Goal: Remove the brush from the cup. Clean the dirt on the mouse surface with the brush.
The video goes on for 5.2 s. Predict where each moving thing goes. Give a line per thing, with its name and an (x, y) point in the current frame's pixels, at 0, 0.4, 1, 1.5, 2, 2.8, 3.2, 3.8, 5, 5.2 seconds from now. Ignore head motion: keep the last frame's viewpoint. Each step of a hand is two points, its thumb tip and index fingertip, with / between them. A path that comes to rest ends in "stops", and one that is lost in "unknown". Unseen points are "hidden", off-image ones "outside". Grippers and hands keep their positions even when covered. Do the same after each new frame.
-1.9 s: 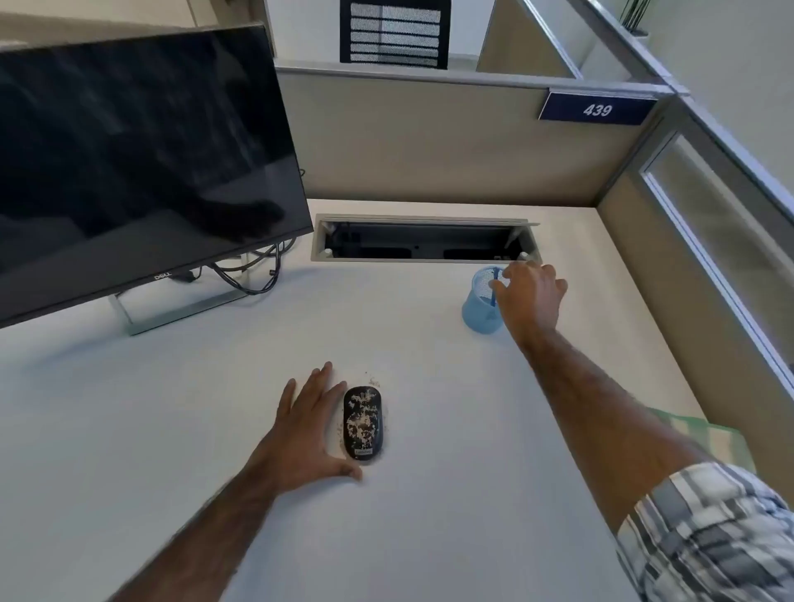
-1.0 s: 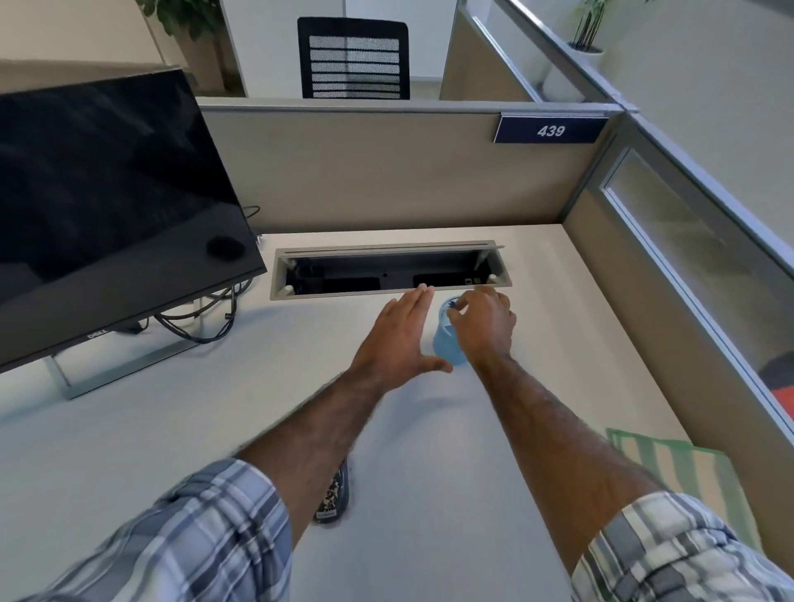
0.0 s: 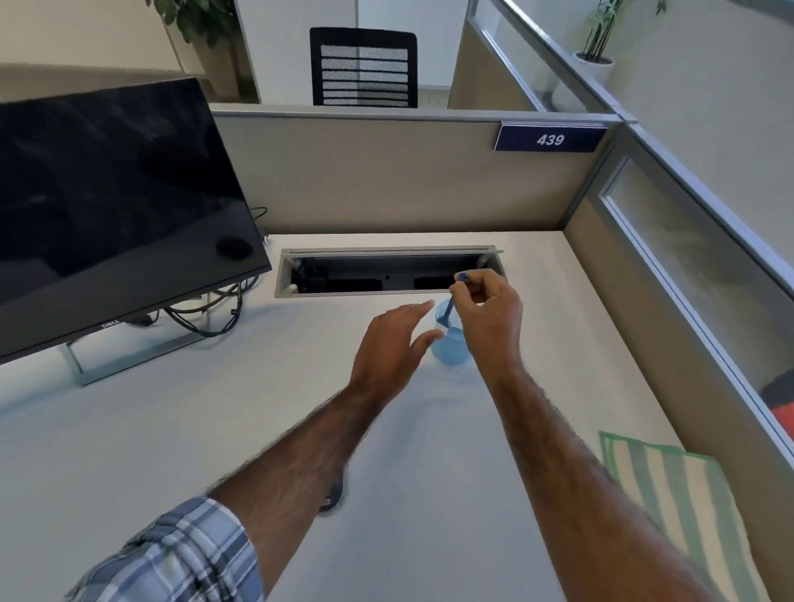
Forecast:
small blue brush: (453, 302) (375, 347) (336, 414) (374, 439) (368, 447) (354, 442) (348, 429) (347, 419) (342, 420) (348, 413)
left hand: (437, 331)/(426, 304) (369, 372)/(370, 365) (327, 464)/(316, 409) (325, 545)/(293, 427) (331, 536)/(304, 420) (334, 522)/(309, 421) stops
right hand: (458, 283)/(457, 280) (382, 322)/(375, 323) (328, 422)/(323, 419) (370, 442)/(364, 438) (366, 452)/(359, 447) (354, 448)/(344, 444) (348, 436)/(340, 433) (347, 426)/(341, 424) (341, 425)/(336, 425) (344, 421)/(339, 421)

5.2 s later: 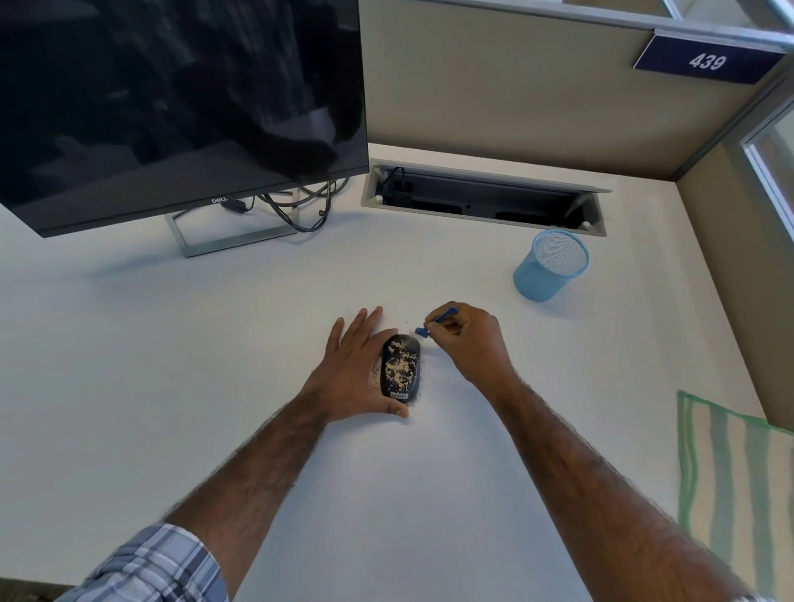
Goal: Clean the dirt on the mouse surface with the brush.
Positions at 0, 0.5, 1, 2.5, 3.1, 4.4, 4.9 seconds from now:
small blue brush: (435, 321) (434, 327) (431, 327) (422, 329) (417, 331) (407, 321) (406, 314)
right hand: (430, 328)/(426, 327) (431, 329)/(426, 328) (427, 330)/(423, 328) (421, 333)/(413, 331) (414, 334)/(407, 333) (407, 323)/(399, 322) (406, 317)/(399, 317)

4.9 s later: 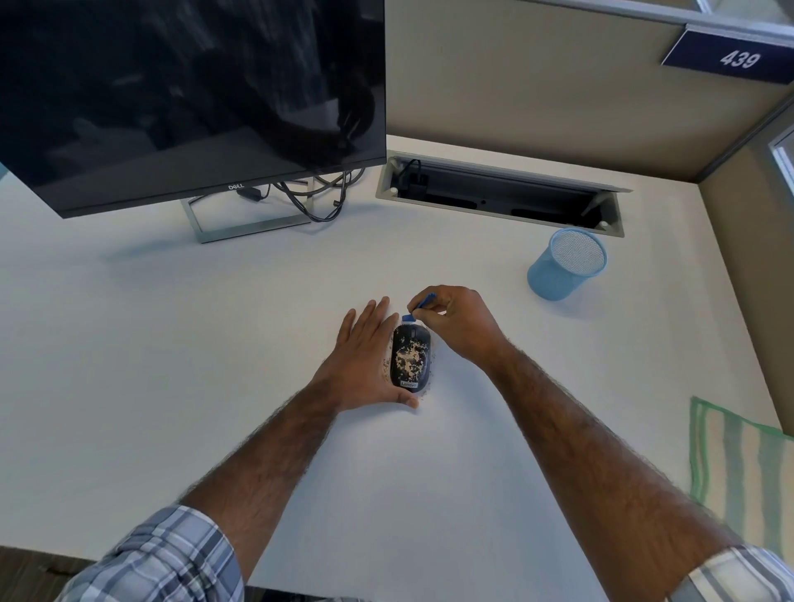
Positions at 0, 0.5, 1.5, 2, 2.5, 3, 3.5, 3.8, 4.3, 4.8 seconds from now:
small blue brush: (419, 308) (415, 306) (425, 302) (415, 308) (441, 310) (446, 316) (451, 320) (453, 323) (443, 325) (445, 324)
right hand: (419, 311)/(411, 311) (414, 312)/(405, 311) (426, 308)/(415, 307) (418, 312)/(405, 311) (441, 314)/(433, 311) (445, 321)/(437, 318) (448, 329)/(440, 324) (449, 331)/(444, 326) (444, 332)/(437, 328) (443, 330)/(435, 326)

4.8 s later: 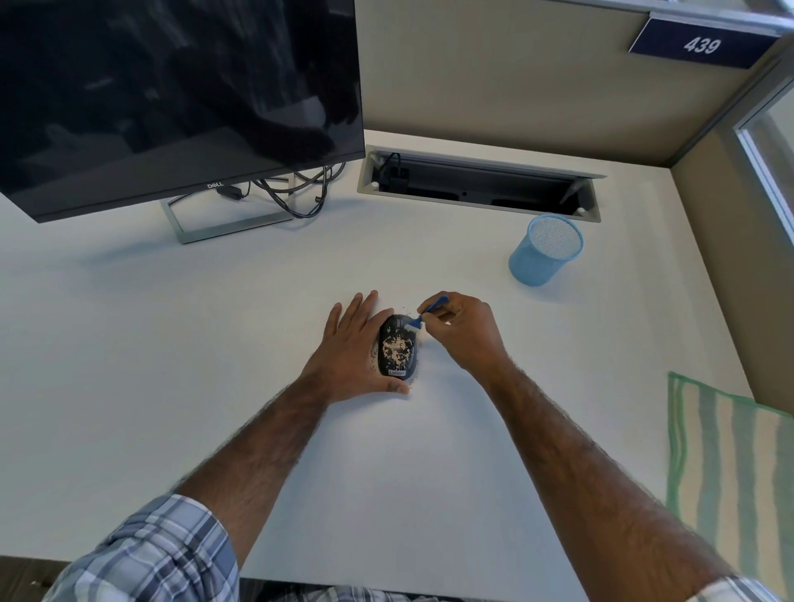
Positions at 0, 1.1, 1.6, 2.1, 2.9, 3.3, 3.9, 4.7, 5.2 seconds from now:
small blue brush: (428, 312) (428, 311) (426, 312) (425, 308) (415, 298) (414, 295) (425, 295) (426, 295) (423, 302)
right hand: (426, 318)/(419, 314) (425, 316)/(417, 313) (423, 318)/(416, 316) (424, 313)/(415, 310) (415, 305)/(405, 304) (416, 304)/(407, 302) (422, 300)/(415, 299) (423, 305)/(417, 304) (423, 307)/(415, 306)

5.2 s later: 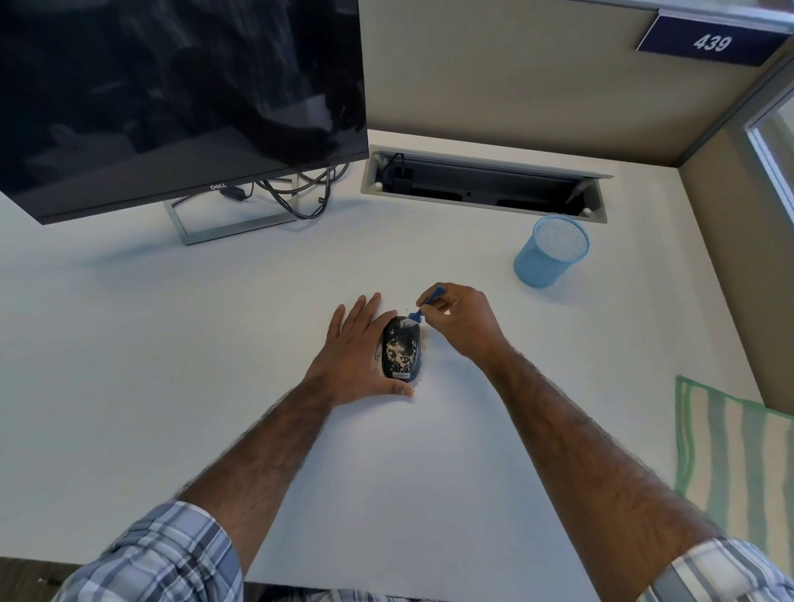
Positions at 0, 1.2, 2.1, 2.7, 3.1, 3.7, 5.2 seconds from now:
small blue brush: (427, 304) (420, 300) (425, 306) (429, 321) (430, 322) (419, 320) (407, 310)
right hand: (427, 310)/(419, 308) (421, 305)/(413, 304) (426, 314)/(419, 313) (426, 328)/(422, 329) (430, 331)/(423, 331) (420, 324)/(414, 325) (408, 316)/(400, 315)

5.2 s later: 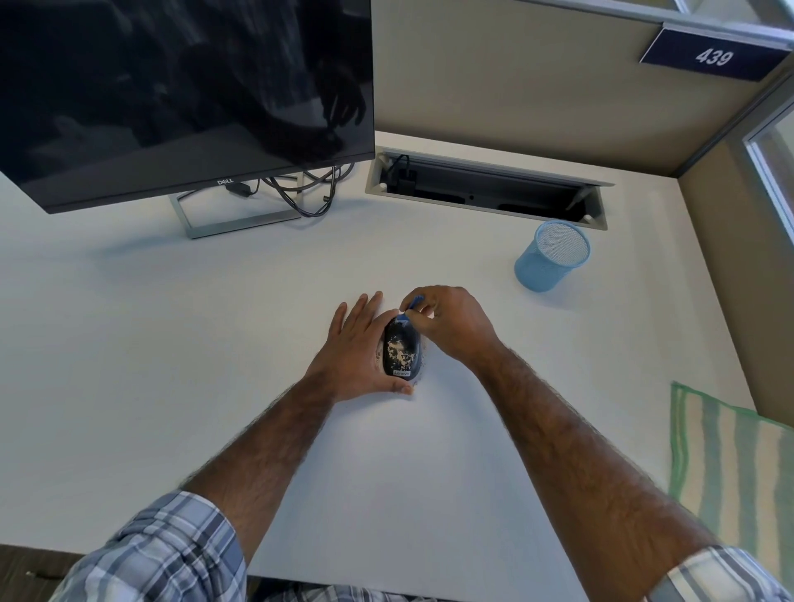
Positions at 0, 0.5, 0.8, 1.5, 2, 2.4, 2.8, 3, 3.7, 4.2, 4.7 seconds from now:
small blue brush: (409, 309) (405, 305) (411, 310) (406, 320) (419, 319) (425, 323) (427, 320) (421, 323) (430, 321) (428, 324) (422, 317)
right hand: (410, 315)/(402, 314) (406, 312)/(399, 312) (412, 321)/(407, 321) (410, 325)/(405, 327) (417, 326)/(412, 326) (425, 330)/(417, 328) (424, 327)/(417, 327) (418, 331)/(409, 328) (423, 327)/(415, 325) (426, 329)/(418, 328) (418, 319)/(415, 321)

